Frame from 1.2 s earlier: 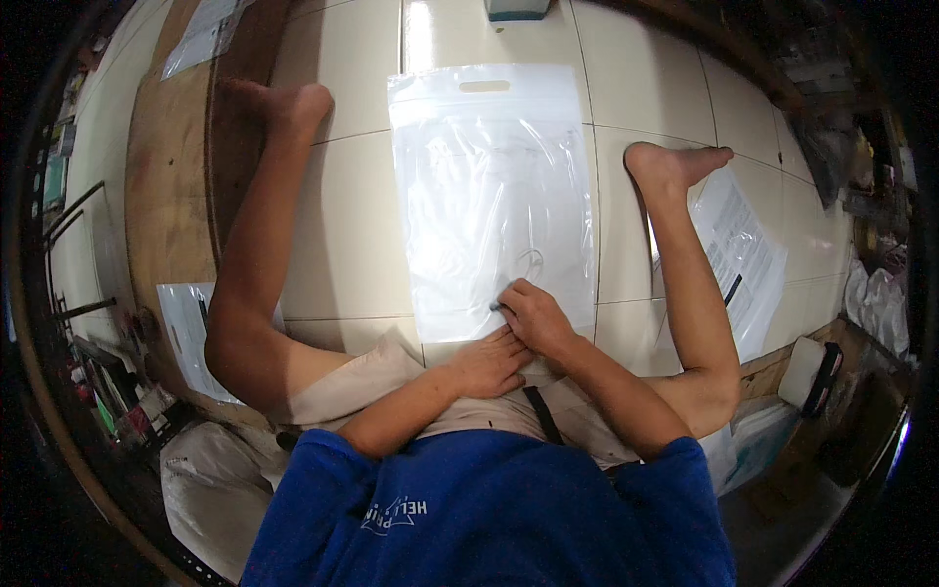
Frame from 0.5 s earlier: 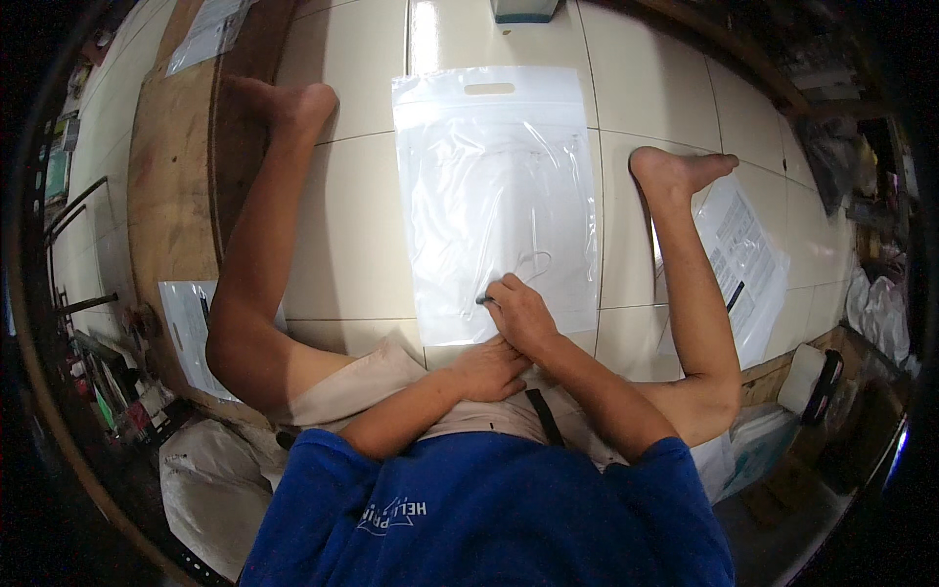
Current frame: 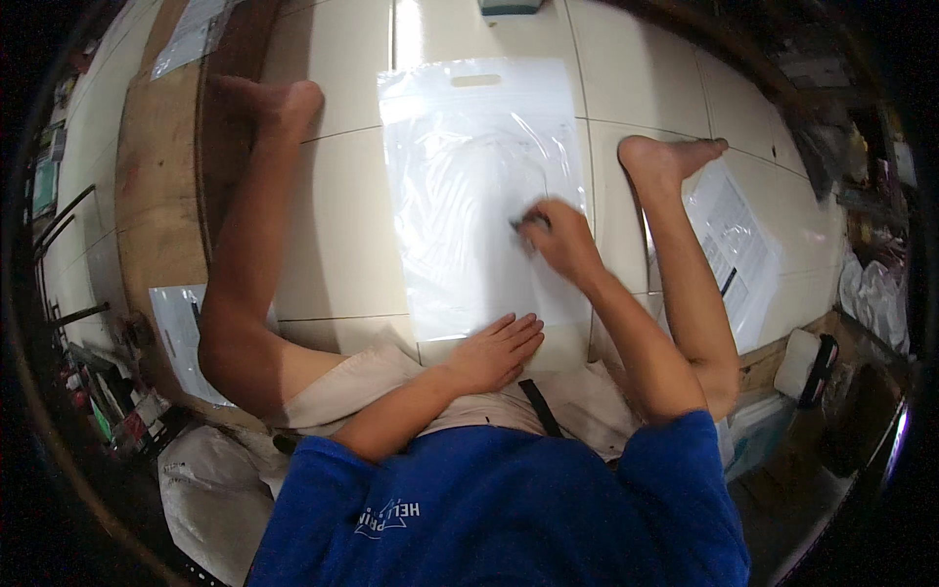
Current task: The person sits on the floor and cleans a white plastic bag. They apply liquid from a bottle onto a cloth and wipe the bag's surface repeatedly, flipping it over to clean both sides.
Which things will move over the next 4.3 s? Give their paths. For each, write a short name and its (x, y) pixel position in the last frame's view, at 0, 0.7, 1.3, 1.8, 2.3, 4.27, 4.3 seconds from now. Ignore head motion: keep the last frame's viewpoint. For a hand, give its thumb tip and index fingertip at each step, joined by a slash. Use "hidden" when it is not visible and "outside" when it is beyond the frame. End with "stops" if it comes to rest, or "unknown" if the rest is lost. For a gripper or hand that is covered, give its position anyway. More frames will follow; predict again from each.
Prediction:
small dark blue-grey cloth: (521, 223) (529, 184) (554, 161) (555, 216) (559, 203) (535, 205) (535, 199)
left hand: (524, 372)/(543, 335) (526, 375)/(546, 337) (523, 376)/(547, 337) (522, 378)/(545, 339) (524, 376)/(547, 343) (522, 386)/(545, 357) (522, 385)/(545, 357)
right hand: (527, 228)/(531, 220) (536, 197)/(540, 188) (558, 172)/(561, 167) (560, 222)/(564, 215) (560, 203)/(565, 197) (544, 198)/(548, 191) (544, 195)/(549, 187)

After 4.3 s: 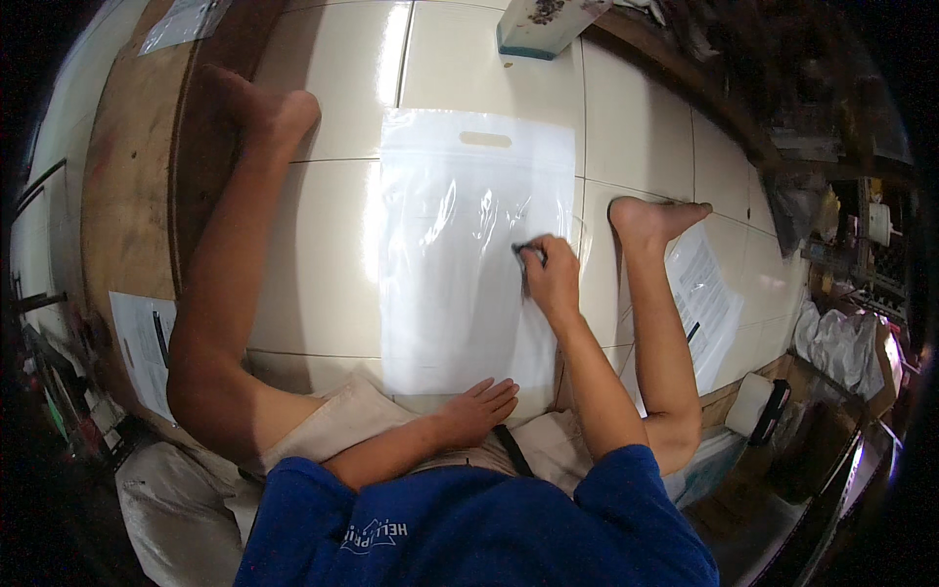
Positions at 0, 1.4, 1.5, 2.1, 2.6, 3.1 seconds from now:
small dark blue-grey cloth: (521, 249) (518, 211) (494, 255) (492, 240) (470, 262) (455, 319)
right hand: (531, 246)/(536, 239) (517, 210)/(524, 208) (500, 240)/(509, 237) (494, 230)/(504, 230) (475, 245)/(485, 242) (466, 303)/(470, 296)

